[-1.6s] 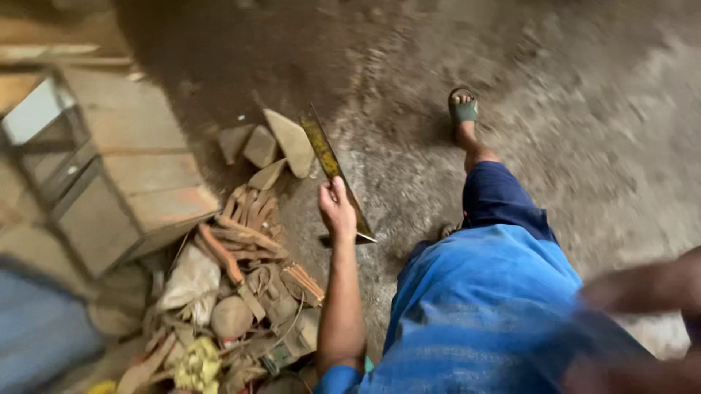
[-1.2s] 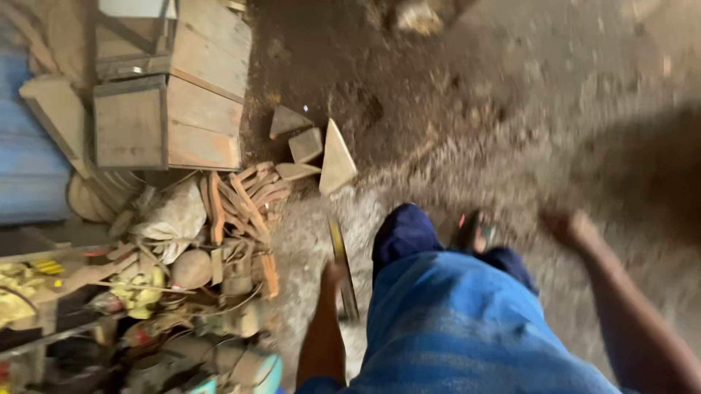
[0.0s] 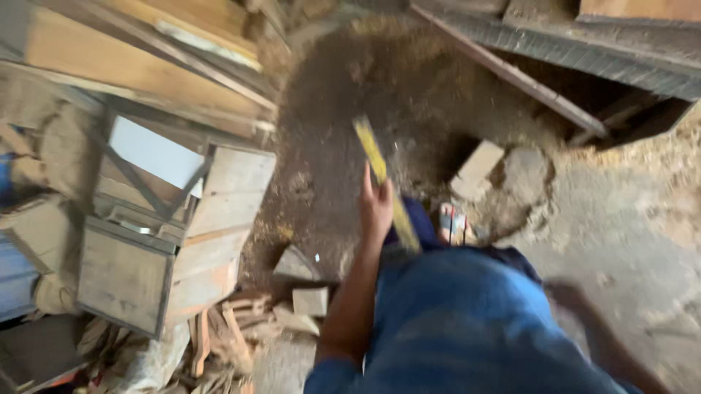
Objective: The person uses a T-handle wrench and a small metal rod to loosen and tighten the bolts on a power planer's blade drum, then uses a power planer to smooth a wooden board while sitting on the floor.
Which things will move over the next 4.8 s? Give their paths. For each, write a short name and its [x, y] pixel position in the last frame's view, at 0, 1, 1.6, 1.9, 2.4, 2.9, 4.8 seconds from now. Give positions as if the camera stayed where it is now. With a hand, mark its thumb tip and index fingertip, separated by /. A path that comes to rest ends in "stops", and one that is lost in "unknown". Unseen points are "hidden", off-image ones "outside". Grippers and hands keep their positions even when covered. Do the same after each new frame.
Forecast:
yellow metal try square: [383, 184] outside outside outside outside outside hidden
left hand: [390, 184]/[365, 164] outside outside outside outside outside unknown
right hand: [539, 269]/[536, 268] outside outside outside outside outside unknown

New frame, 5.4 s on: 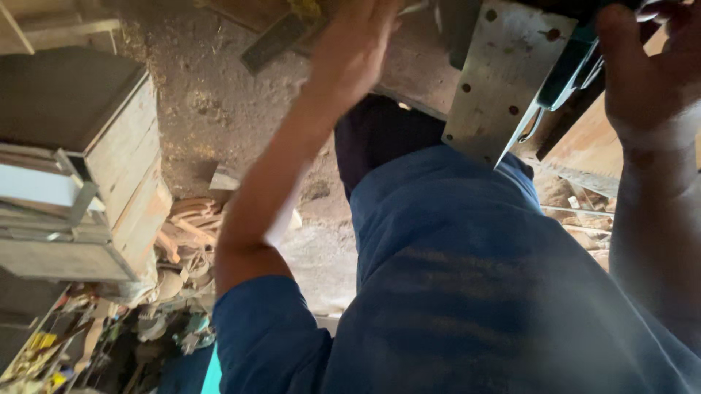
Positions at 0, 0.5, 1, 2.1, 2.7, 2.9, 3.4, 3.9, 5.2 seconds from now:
metal T-handle wrench: [414, 8] [537, 63] [533, 62] [460, 30] [474, 37] [474, 39] [471, 41] [408, 39] [440, 17]
teal power planer: [528, 66] [536, 70] [532, 72] [522, 55] [522, 54] [522, 56] [518, 57] [525, 56] [511, 58]
left hand: [395, 25]/[399, 10] [531, 58]/[494, 72] [525, 78]/[516, 64] [496, 65]/[498, 52] [507, 71]/[511, 54] [511, 75]/[514, 58] [506, 72]/[505, 55] [454, 66]/[455, 70] [464, 45]/[467, 4]
right hand: [617, 44]/[623, 25] [607, 58]/[638, 26] [586, 62]/[621, 20] [617, 43]/[599, 12] [620, 36]/[599, 7] [613, 36]/[594, 9] [609, 30]/[590, 21] [638, 29]/[627, 32] [613, 40]/[610, 19]

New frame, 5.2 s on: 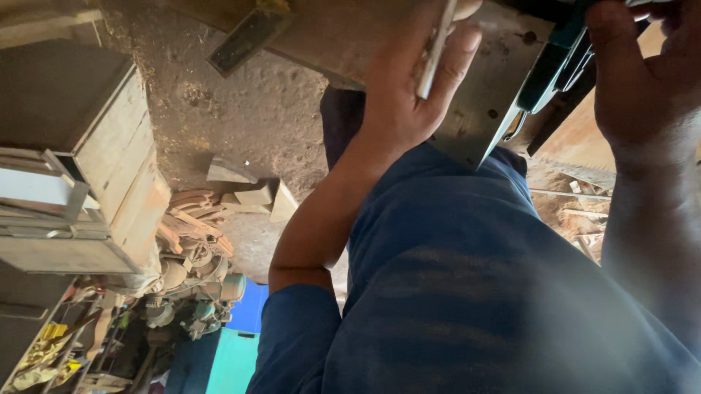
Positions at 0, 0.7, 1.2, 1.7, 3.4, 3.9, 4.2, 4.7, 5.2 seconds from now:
yellow metal try square: [254, 31] [254, 31] [254, 31] [254, 31] [329, 58] [505, 112] [532, 104] [534, 98] [449, 75]
metal T-handle wrench: [440, 38] [298, 39] stops
teal power planer: [513, 60] [514, 76] [518, 93] [514, 86] [514, 60] [529, 52] [531, 50] [528, 49] [515, 48]
left hand: [465, 53]/[468, 7] [481, 33]/outside [537, 34]/[558, 15] [518, 36]/[534, 13] [340, 36]/[320, 44] [482, 111]/[473, 58] [487, 108]/[478, 57] [488, 105]/[475, 58] [439, 78]/[422, 32]
right hand: [620, 45]/[618, 23] [609, 46]/[597, 23] [607, 45]/[598, 22] [604, 36]/[590, 17] [612, 29]/[605, 16] [626, 30]/[620, 18] [624, 33]/[620, 22] [618, 30]/[616, 27] [626, 31]/[611, 30]

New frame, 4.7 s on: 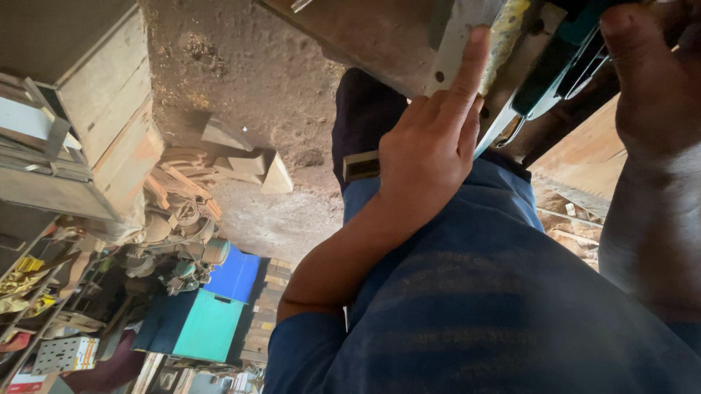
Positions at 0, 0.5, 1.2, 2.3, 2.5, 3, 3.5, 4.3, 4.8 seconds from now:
yellow metal try square: [497, 53] [437, 38] [435, 33] [452, 25] [449, 27] [449, 30] [507, 51] [495, 53] [488, 54]
teal power planer: [532, 55] [520, 53] [517, 53] [519, 52] [516, 53] [516, 55] [528, 53] [522, 47] [519, 46]
left hand: [483, 100]/[473, 46] [440, 69]/[428, 16] [441, 65]/[428, 1] [444, 63]/outside [441, 64]/[429, 7] [443, 64]/[430, 1] [479, 94]/[481, 33] [474, 91]/[476, 38] [476, 90]/[474, 36]
right hand: [620, 48]/[618, 45] [627, 50]/[614, 47] [629, 49]/[609, 48] [632, 43]/[610, 38] [632, 45]/[610, 39] [627, 46]/[607, 45] [628, 35]/[612, 34] [617, 36]/[600, 53] [616, 39]/[602, 40]

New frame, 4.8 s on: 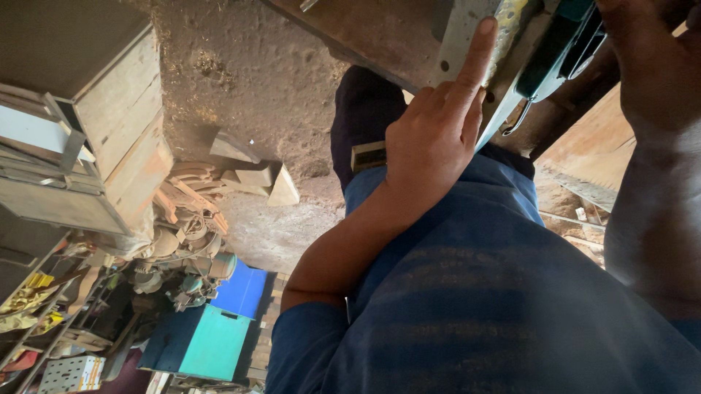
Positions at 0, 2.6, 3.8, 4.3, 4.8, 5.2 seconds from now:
yellow metal try square: [498, 49] outside stops
metal T-handle wrench: [309, 4] [309, 4] hidden outside outside outside
teal power planer: [528, 46] [554, 54] [562, 59] [555, 65] [549, 75] [559, 64]
left hand: [485, 89]/[483, 36] outside outside [487, 4]/outside unknown
right hand: [626, 36]/[612, 37] [658, 43]/[631, 48] [663, 41]/[633, 44] [674, 36]/[639, 38] [662, 30]/[628, 28] [679, 33]/[656, 26]

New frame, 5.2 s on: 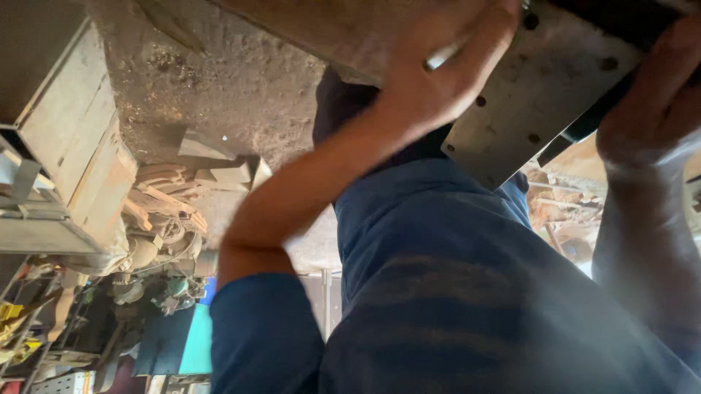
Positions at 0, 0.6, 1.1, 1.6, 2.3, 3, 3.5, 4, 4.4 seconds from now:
metal T-handle wrench: [455, 49] [479, 11] [453, 9] [445, 8] [444, 44] [443, 40] [448, 32] [465, 50] [465, 68]
teal power planer: [553, 85] [548, 74] [539, 74] [534, 73] [539, 71] [532, 69] [523, 82] [538, 90] [543, 91]
left hand: [531, 50]/[519, 42] outside outside outside [462, 29]/[457, 48] [468, 1]/[498, 41] [473, 18]/[477, 2] [526, 5]/[515, 22] [504, 63]/[501, 43]
right hand: [674, 57]/[649, 47] [673, 34]/[650, 26] [647, 36]/[638, 28] [630, 42]/[632, 33] [635, 33]/[634, 23] [626, 31]/[633, 20] [652, 57]/[621, 34] [654, 77]/[647, 52] [652, 64]/[635, 48]

